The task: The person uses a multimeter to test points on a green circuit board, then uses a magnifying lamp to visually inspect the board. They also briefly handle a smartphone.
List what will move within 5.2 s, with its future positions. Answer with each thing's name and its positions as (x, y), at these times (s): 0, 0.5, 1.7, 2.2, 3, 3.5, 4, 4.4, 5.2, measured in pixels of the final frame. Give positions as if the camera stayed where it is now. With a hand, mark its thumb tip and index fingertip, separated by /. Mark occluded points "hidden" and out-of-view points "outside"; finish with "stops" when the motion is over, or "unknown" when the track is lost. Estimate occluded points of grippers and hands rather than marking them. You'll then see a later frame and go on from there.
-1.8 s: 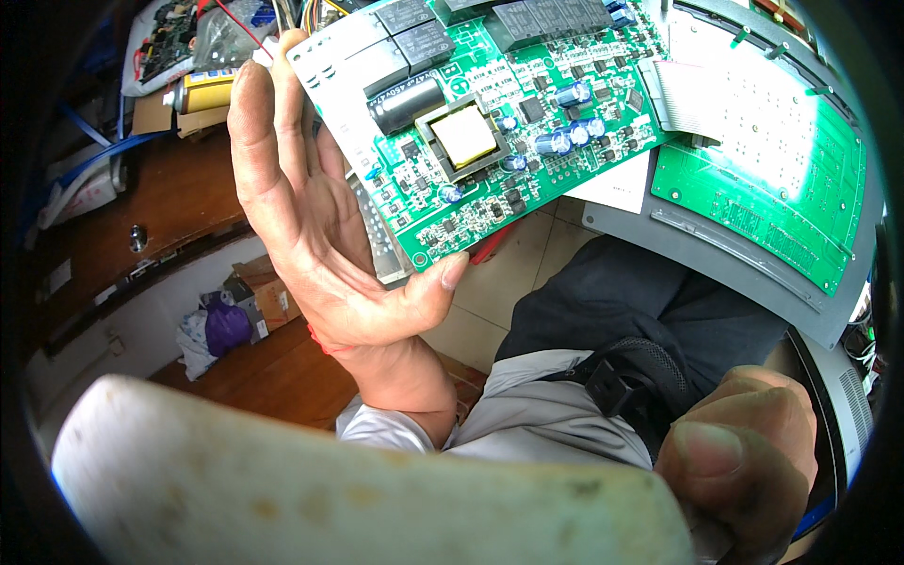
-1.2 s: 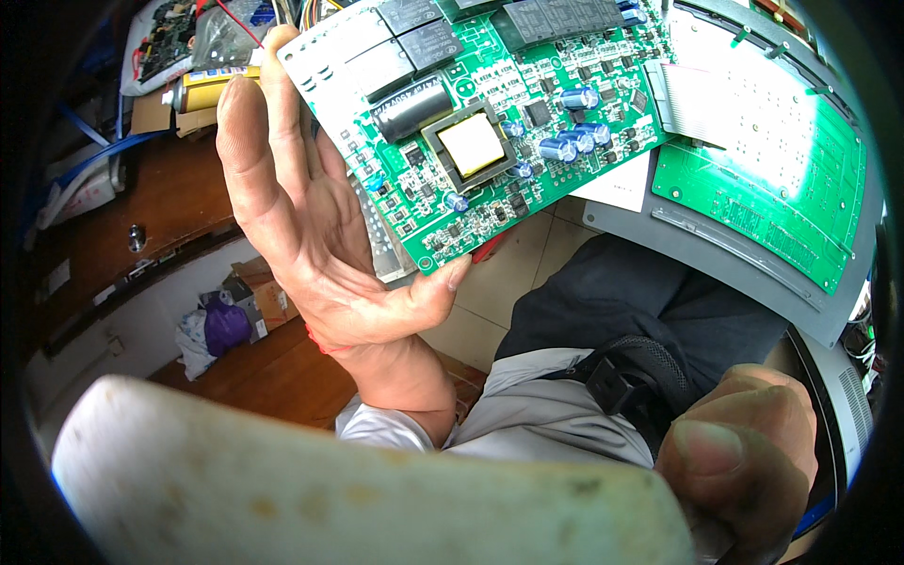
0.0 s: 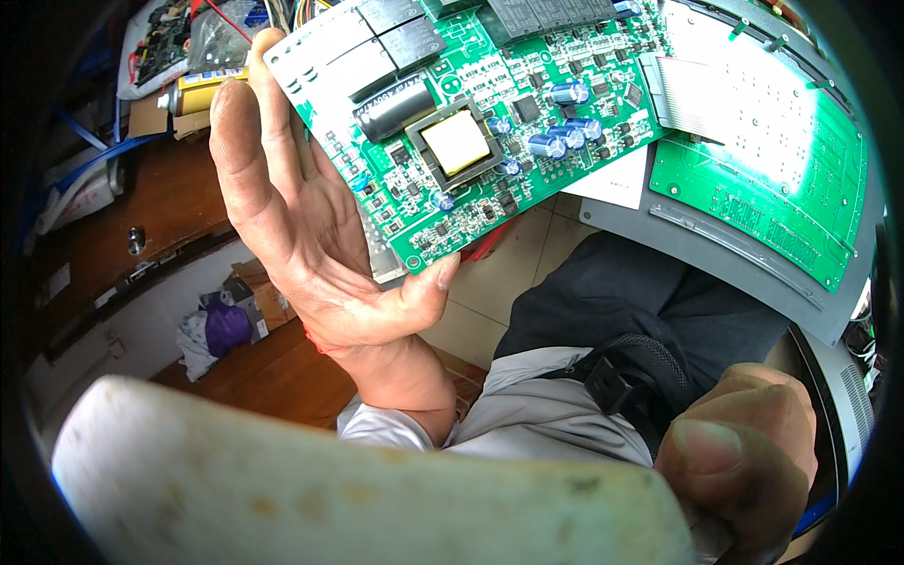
green circuit board with relays and yellow transformer: (474, 103) (468, 102) hidden (466, 103) (454, 108) (504, 97) (491, 84) (511, 78) (514, 72)
white handheld magnifying lamp: (381, 494) (372, 497) (367, 540) (361, 533) (367, 473) (668, 377) (817, 374) (827, 357) hidden
right hand: (545, 507)/(672, 420) (548, 505)/(665, 399) (640, 511)/(693, 455) (562, 526)/(654, 445) (587, 545)/(623, 446) (651, 417)/(736, 323) (763, 392)/(820, 343) (784, 366)/(824, 331) unknown

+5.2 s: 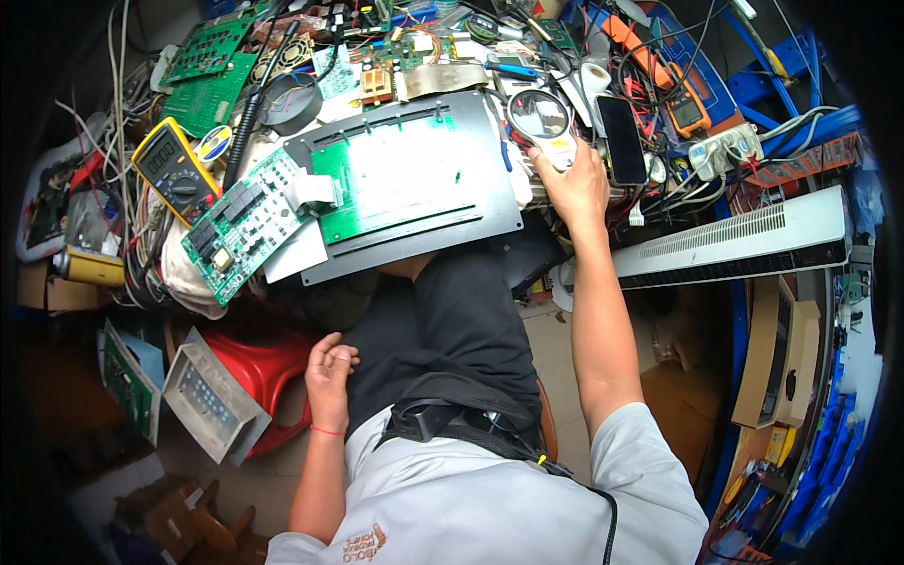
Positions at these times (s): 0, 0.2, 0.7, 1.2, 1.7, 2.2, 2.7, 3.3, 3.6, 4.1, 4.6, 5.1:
smartphone: (621, 138) (621, 138) (630, 134) (637, 222) (620, 252) (623, 262) (628, 277) (573, 270) (589, 264) (593, 242) (608, 201) (634, 125)
left hand: (343, 350)/(338, 334) (346, 352)/(341, 335) (349, 355)/(344, 338) (356, 348)/(350, 331) (360, 350)/(353, 332) (362, 352)/(354, 334) (362, 351)/(355, 334) (353, 352)/(346, 335) (348, 353)/(345, 337) (365, 361)/(362, 348) stops
right hand: (533, 155)/(575, 139) (579, 148)/(611, 132) (616, 156)/(659, 144) (615, 245)/(639, 221) (623, 281)/(605, 232) (636, 296)/(606, 236) (647, 314)/(617, 246) (611, 276)/(561, 247) (624, 270)/(571, 241) (632, 244)/(579, 213) (624, 227)/(601, 189) (658, 143)/(617, 117)

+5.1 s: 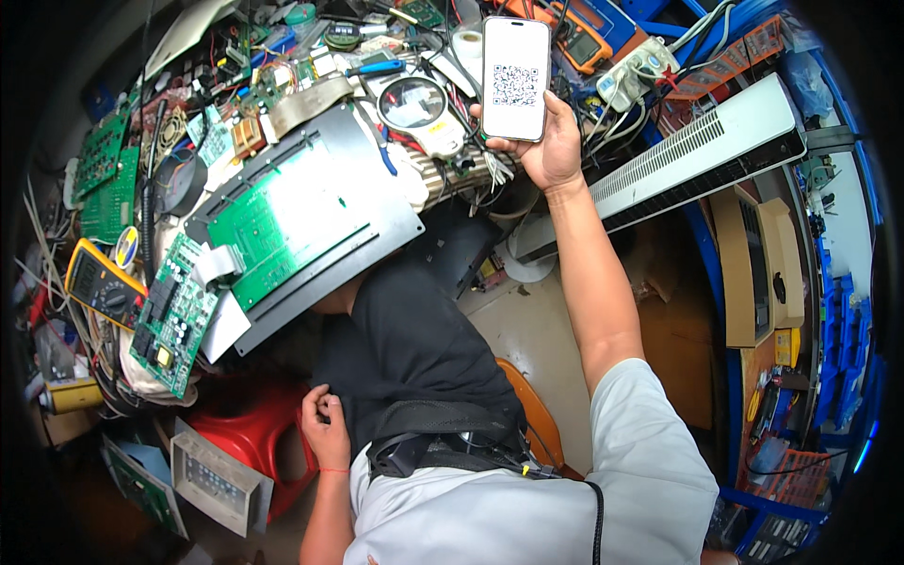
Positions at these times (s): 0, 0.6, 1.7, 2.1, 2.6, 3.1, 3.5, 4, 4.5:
smartphone: (516, 79) (506, 68) (496, 65) (500, 64) (504, 67) (505, 68) (505, 67) (496, 62) (496, 58)
left hand: (332, 398)/(325, 388) (332, 397)/(326, 388) (340, 396)/(333, 387) (347, 392)/(338, 383) (347, 386)/(344, 378) (350, 380)/(350, 374) (347, 380)/(345, 374) (340, 383)/(338, 378) (338, 383)/(337, 378)
right hand: (552, 89)/(500, 76) (531, 77)/(488, 66) (516, 109)/(499, 64) (520, 113)/(508, 70) (526, 113)/(516, 73) (528, 116)/(521, 77) (521, 117)/(518, 75) (504, 122)/(499, 77) (500, 113)/(496, 73)

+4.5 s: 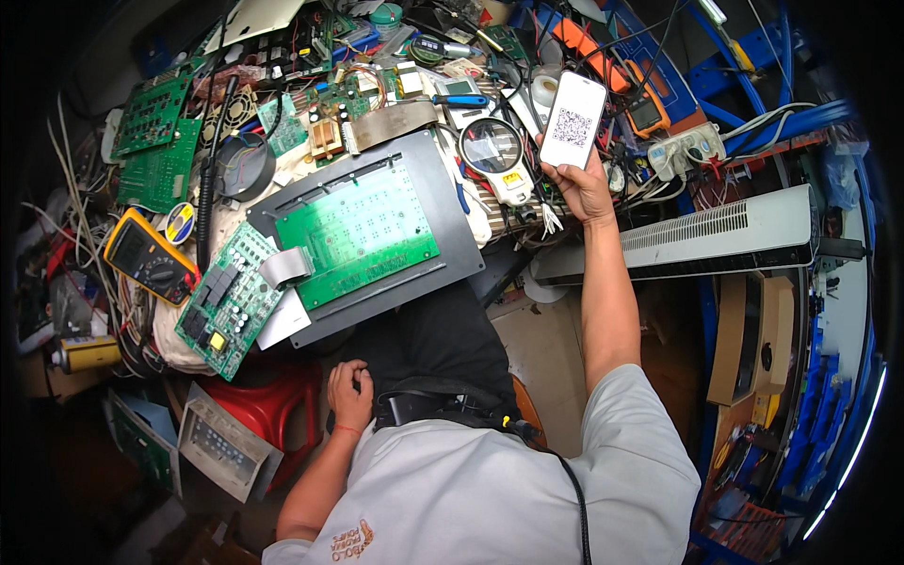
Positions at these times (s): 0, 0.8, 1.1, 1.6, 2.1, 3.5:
left hand: (364, 373)/(363, 369) (364, 370)/(363, 365) (363, 370)/(362, 365) (354, 367)/(353, 361) (141, 540)/(111, 480) unknown
right hand: (561, 165)/(564, 123) (600, 118)/(579, 124) (597, 133)/(594, 136) (539, 234)/(532, 255) (439, 308)/(461, 315) (506, 285)/(501, 298)

